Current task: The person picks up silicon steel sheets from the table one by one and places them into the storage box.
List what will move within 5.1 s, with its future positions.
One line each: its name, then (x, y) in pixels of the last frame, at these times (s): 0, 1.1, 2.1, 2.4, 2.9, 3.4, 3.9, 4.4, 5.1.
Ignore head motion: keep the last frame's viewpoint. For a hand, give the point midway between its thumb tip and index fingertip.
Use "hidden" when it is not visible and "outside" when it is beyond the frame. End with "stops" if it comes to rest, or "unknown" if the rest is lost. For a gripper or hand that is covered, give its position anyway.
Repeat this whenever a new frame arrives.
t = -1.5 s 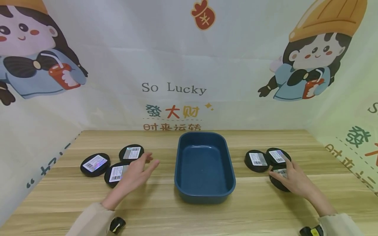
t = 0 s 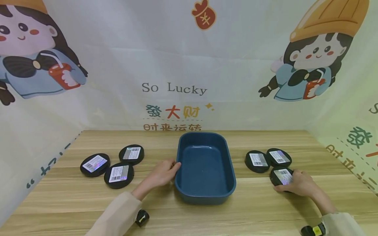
black round disc with label: (283, 178) (285, 176) (271, 166) (266, 164) (255, 162) (242, 159) (229, 154) (219, 146) (213, 141)
right hand: (273, 178) (274, 177) (262, 162) (255, 160) (245, 159) (233, 155) (220, 150) (211, 144) (206, 139)

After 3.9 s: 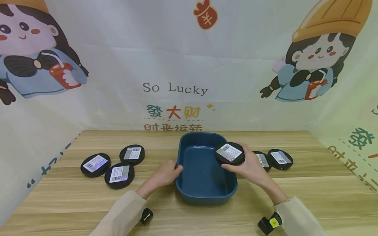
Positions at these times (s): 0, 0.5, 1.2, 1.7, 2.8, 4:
black round disc with label: (230, 154) (220, 147) (214, 141) (208, 144) (204, 155) (203, 156)
right hand: (221, 151) (213, 144) (207, 139) (202, 142) (199, 149) (202, 157)

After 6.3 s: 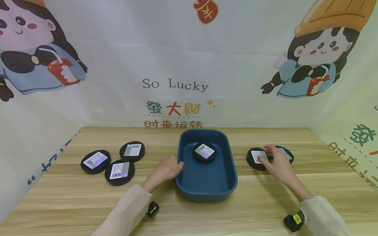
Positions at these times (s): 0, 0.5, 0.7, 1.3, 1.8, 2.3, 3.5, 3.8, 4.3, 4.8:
black round disc with label: (259, 159) (259, 159) (259, 159) (259, 158) (258, 158) (259, 158) (256, 154) (254, 152) (249, 150) (242, 147)
right hand: (252, 149) (256, 156) (255, 158) (250, 162) (251, 159) (251, 159) (248, 153) (246, 150) (243, 148) (235, 145)

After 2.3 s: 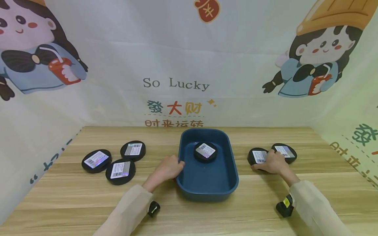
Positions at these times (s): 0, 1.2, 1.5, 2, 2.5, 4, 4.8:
black round disc with label: (260, 158) (257, 154) (255, 151) (250, 149) (243, 147) (215, 145) (210, 144)
right hand: (252, 158) (249, 153) (248, 150) (244, 148) (236, 145) (210, 142) (206, 141)

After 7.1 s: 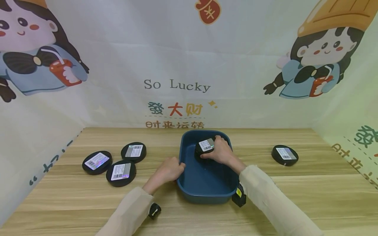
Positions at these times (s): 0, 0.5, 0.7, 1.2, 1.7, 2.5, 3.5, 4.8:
right hand: (203, 144) (203, 146) (203, 147) (203, 145) (207, 141) (224, 136) (249, 138) (275, 141)

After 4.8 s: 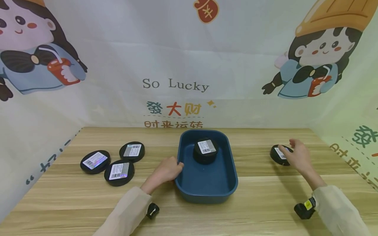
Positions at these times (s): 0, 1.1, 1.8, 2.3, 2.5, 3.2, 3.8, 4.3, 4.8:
black round disc with label: (282, 155) (283, 154) (283, 154) (283, 154) (283, 155) (286, 150) (279, 146) (269, 146) (256, 145)
right hand: (273, 141) (273, 155) (272, 156) (272, 155) (272, 156) (275, 151) (270, 145) (259, 144) (247, 143)

